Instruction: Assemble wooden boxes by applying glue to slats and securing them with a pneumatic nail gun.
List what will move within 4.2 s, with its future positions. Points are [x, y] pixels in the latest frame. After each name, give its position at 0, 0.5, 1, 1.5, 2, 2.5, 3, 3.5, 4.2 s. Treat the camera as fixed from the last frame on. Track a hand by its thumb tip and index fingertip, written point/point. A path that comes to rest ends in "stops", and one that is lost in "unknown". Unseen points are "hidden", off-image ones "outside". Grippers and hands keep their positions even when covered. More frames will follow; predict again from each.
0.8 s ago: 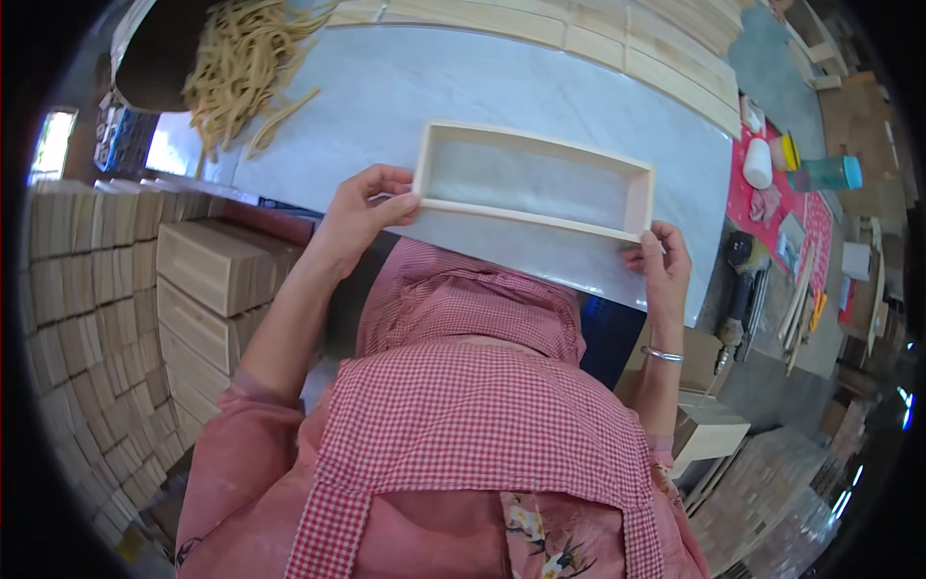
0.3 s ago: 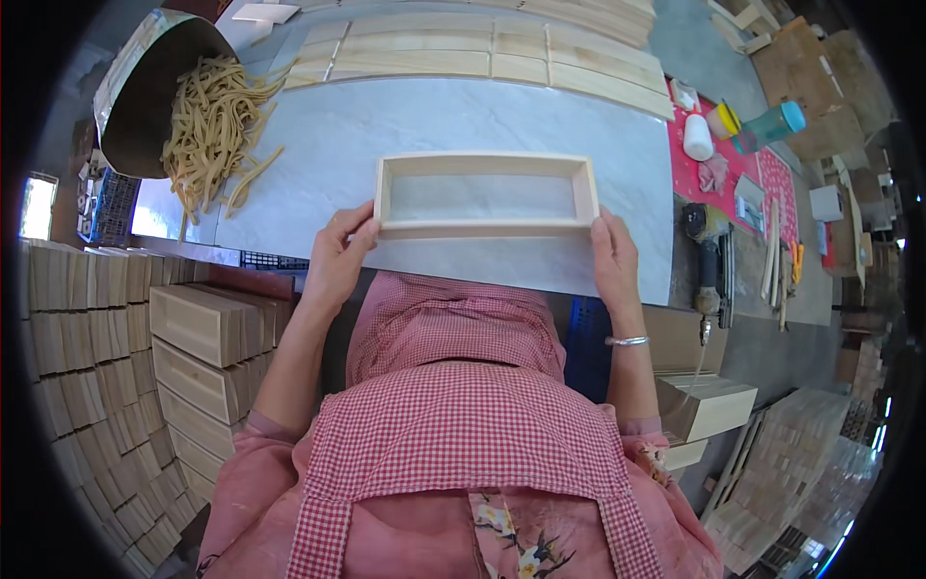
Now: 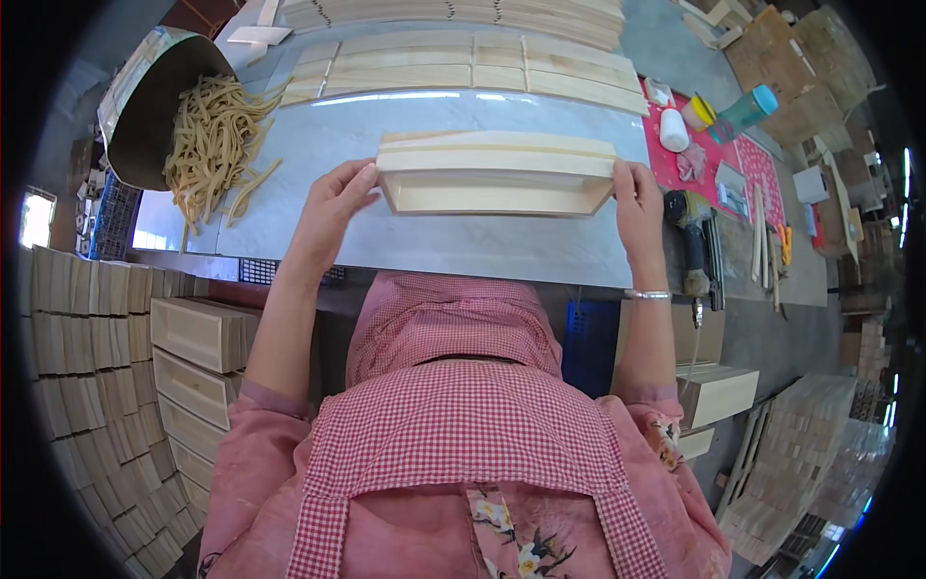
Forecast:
rectangular wooden box frame: [496, 174] [487, 187] [488, 180] [490, 146] [492, 176] stops
white glue bottle with red nozzle: [673, 129] [673, 129] [673, 129] [673, 129] [673, 129] [704, 121] [644, 142] [490, 194] [478, 189]
left hand: [374, 175]/[379, 170] [391, 152]/[391, 166] [402, 142]/[396, 166] [380, 123]/[392, 134] [342, 190]/[351, 186] [468, 194]/[476, 178] [493, 252]/[506, 213] [521, 270]/[523, 238] [522, 275]/[519, 246]
right hand: [616, 168]/[609, 172] [596, 156]/[591, 183] [596, 145]/[590, 176] [600, 151]/[599, 160] [658, 134]/[677, 126] [695, 128]/[717, 134] [654, 154]/[675, 146] [498, 204]/[517, 156] [484, 196]/[501, 149]

